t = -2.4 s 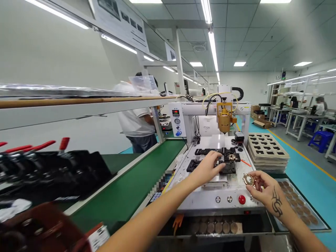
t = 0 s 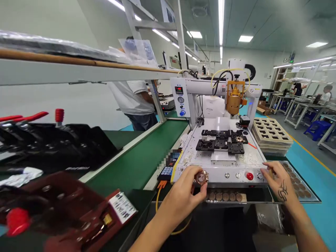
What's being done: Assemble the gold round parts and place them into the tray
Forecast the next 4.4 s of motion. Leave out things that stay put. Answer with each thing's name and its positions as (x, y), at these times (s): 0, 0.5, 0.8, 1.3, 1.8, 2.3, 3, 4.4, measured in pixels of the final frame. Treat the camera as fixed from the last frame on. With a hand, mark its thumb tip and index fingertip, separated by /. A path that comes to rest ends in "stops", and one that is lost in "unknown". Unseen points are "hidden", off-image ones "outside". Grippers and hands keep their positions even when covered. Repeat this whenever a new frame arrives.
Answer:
gold round metal housing: (202, 177) (198, 216) (199, 215) (198, 216) (206, 217) (206, 219) (207, 225) (208, 226)
thin bronze disc: hidden hidden hidden hidden (224, 208) (221, 213) (216, 224) (208, 223)
left hand: (202, 183)/(206, 174) (198, 228)/(201, 214) (201, 226)/(203, 215) (198, 226)/(201, 217) (210, 228)/(210, 215) (204, 217)/(208, 210) (203, 226)/(211, 212) (211, 234)/(212, 216)
right hand: (262, 166)/(262, 163) (213, 210)/(206, 207) (207, 206)/(203, 203) (207, 230)/(201, 233) (226, 204)/(225, 204) (223, 208)/(226, 214) (219, 217)/(224, 227) (213, 226)/(216, 227)

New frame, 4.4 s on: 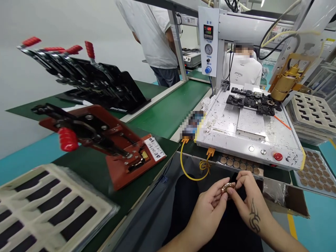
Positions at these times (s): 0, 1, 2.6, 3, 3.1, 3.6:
gold round metal housing: (228, 187) (209, 176) (147, 154) (133, 163) (130, 165) (132, 166)
gold round metal housing: (136, 162) (136, 162) (127, 164) outside outside outside
thin bronze disc: (229, 185) (204, 183) (126, 161) (106, 173) (96, 177) (65, 188)
left hand: (231, 195)/(231, 179) (207, 178)/(208, 176) (130, 172)/(126, 169) outside/(3, 211) outside outside
right hand: (232, 188)/(234, 190) (213, 183)/(202, 174) (144, 159)/(145, 154) (129, 173)/(127, 167) (129, 168)/(133, 162) unknown

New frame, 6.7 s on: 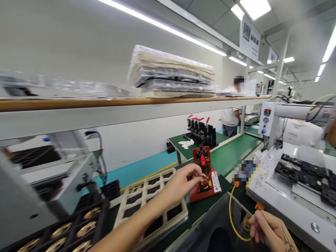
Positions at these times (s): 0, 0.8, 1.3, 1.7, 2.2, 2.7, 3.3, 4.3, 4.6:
gold round metal housing: hidden outside outside outside (334, 157) (308, 177) (305, 236) outside outside
gold round metal housing: (204, 179) outside outside outside outside outside outside stops
clear sheet of bronze discs: hidden (325, 247) (325, 247) (325, 247) (325, 247) (325, 247) (325, 247) (299, 240) (299, 239)
left hand: (199, 177)/(199, 176) (316, 208)/(331, 199) outside outside outside/(333, 162) (299, 185)/(301, 180) (297, 248)/(305, 240) outside outside

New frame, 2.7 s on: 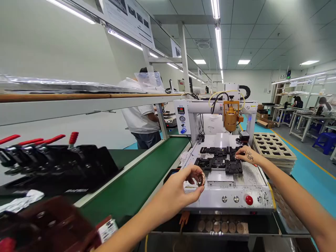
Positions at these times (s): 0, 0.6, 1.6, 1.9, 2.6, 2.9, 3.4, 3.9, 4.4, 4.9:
gold round metal housing: (200, 179) (215, 228) (231, 245) (231, 242) (223, 238) (225, 237) (212, 246) (208, 250) outside outside
gold round metal housing: (237, 155) (235, 147) stops
thin bronze disc: hidden hidden hidden hidden (245, 226) (245, 236) (228, 241) outside outside outside
left hand: (201, 186)/(204, 179) (215, 241)/(219, 227) outside/(239, 247) outside/(237, 242) (222, 250)/(227, 238) (228, 251)/(228, 237) outside/(216, 237) (208, 250)/(216, 239) outside/(217, 241) outside/(219, 242)
right hand: (235, 156)/(236, 156) (265, 198)/(270, 196) (246, 242)/(237, 236) outside (249, 233)/(246, 234) (246, 231)/(242, 228) (228, 235)/(233, 240) (231, 246)/outside outside (219, 251)/outside

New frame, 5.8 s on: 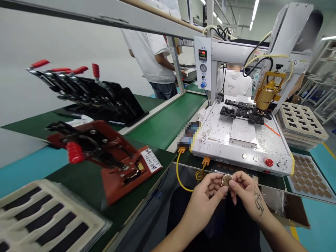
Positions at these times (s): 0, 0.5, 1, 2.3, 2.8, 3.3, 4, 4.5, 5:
gold round metal housing: (227, 181) (213, 185) (198, 168) (143, 166) (129, 175) (132, 176) stops
gold round metal housing: (132, 174) (132, 174) (132, 174) (114, 184) outside hidden hidden hidden hidden
gold round metal housing: hidden outside outside outside outside outside outside outside (46, 203)
thin bronze disc: hidden hidden hidden (108, 186) outside hidden hidden hidden hidden
thin bronze disc: (227, 181) (210, 188) (180, 184) (117, 176) (88, 192) (56, 217) hidden hidden hidden
red-handled toggle press lever: (75, 153) (75, 153) (90, 156) (43, 108) (43, 108) (25, 108) (73, 153) stops
left hand: (227, 186)/(224, 177) (213, 187)/(214, 186) (102, 152)/(82, 179) (117, 189)/(117, 187) outside unknown
right hand: (229, 180)/(231, 185) (215, 195)/(206, 182) (195, 179)/(192, 166) (140, 173)/(136, 168) (121, 178)/(130, 173) outside (147, 182)/(136, 169) unknown

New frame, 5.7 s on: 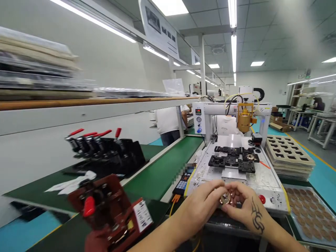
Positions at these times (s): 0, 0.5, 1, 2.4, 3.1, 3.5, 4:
gold round metal housing: (250, 156) (251, 154) hidden (223, 182) (241, 246) (239, 244) (238, 246)
gold round metal housing: (225, 197) (289, 183) (285, 165) (252, 155) (246, 150) stops
left hand: (220, 199)/(228, 192) (253, 154)/(251, 151) (255, 152)/(253, 149) (221, 190)/(225, 180) outside/(245, 247) outside/(243, 243) outside/(244, 248)
right hand: (223, 207)/(222, 190) (284, 190)/(282, 180) (280, 169)/(279, 164) (254, 153)/(255, 154) (265, 221)/(262, 224) (247, 226)/(242, 221) (251, 234)/(243, 230)

